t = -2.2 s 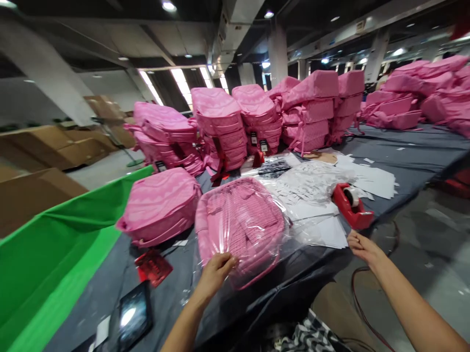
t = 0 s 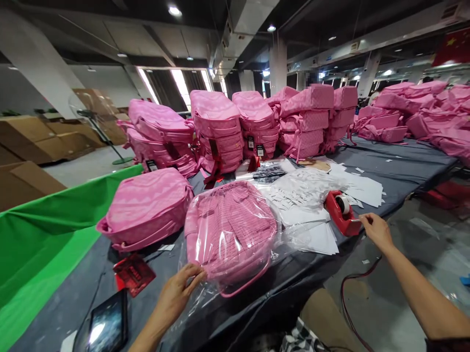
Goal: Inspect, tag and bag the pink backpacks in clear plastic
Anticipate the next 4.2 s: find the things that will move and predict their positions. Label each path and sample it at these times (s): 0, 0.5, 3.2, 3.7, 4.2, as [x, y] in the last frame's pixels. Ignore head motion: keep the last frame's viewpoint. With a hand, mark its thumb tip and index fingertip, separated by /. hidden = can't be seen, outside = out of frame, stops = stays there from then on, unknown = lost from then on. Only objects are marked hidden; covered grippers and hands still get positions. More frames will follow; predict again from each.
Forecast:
pink backpack in clear plastic bag: [231, 232] [243, 226] outside stops
pink patterned backpack: [147, 207] [147, 207] [147, 207] [138, 205] [196, 191]
right hand: [358, 218]/[361, 221] [285, 236]/[291, 243] [198, 235]/[197, 236] [159, 235]/[158, 229] [208, 188]/[220, 184]

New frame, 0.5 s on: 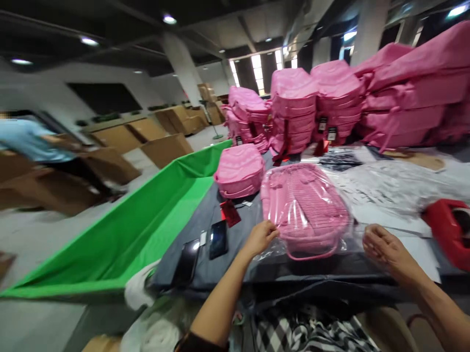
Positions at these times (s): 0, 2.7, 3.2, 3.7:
pink backpack in clear plastic bag: [304, 207] [170, 221] stops
pink patterned backpack: [240, 170] [240, 170] [233, 170] [276, 165]
right hand: [365, 230]/[368, 240] [270, 202]/[268, 203] [243, 194]/[242, 190] [291, 164]/[298, 163]

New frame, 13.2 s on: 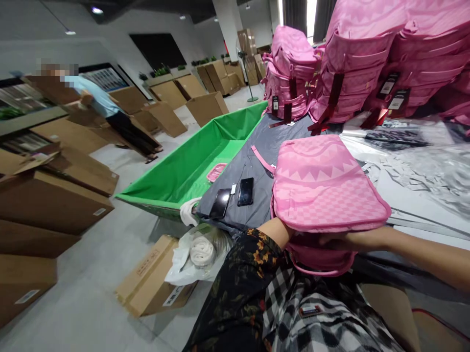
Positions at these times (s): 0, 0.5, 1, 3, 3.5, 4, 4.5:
pink patterned backpack: hidden [321, 195] [324, 203] [337, 188] [334, 204] stops

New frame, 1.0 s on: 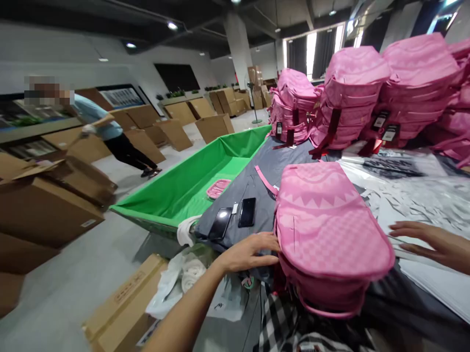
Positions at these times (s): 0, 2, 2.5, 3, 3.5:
pink patterned backpack: [328, 230] [340, 214] [337, 230] stops
right hand: [391, 237]/[383, 230] [371, 281]/[368, 266] [404, 238]/[396, 237] [374, 270]/[367, 259] [340, 284]/[333, 276]

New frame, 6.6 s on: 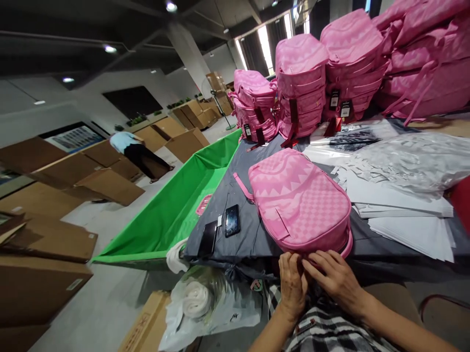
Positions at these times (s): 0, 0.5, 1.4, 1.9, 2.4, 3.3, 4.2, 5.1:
pink patterned backpack: [301, 203] [300, 203] [298, 203] [304, 204] [291, 204] [285, 197] stops
left hand: [298, 268]/[300, 257] [292, 262]/[297, 263] [329, 261]/[333, 264] [278, 225]/[265, 218] unknown
right hand: [320, 272]/[308, 268] [308, 261]/[302, 258] [348, 234]/[345, 229] [337, 236]/[347, 234] [270, 274]/[272, 276] [330, 255]/[327, 261] [364, 254]/[362, 253] [405, 213]/[408, 219]

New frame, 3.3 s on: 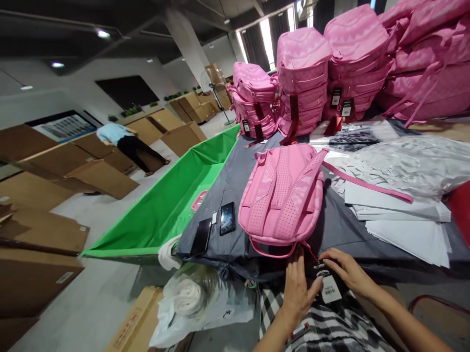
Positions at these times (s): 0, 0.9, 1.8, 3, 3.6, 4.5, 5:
translucent white paper sheet: hidden hidden [411, 237] [361, 278] [351, 285] [330, 270] [329, 272]
left hand: [313, 278]/[305, 256] [300, 279]/[306, 276] [332, 279]/[333, 285] [307, 263]/[305, 255] [310, 254]/[314, 263] [304, 260]/[303, 258] [301, 241]/[300, 243]
right hand: [325, 257]/[321, 262] [359, 257]/[357, 255] [401, 216]/[404, 222] [360, 256]/[354, 254] [331, 249]/[336, 255] [303, 245]/[310, 246] [307, 239]/[309, 241]

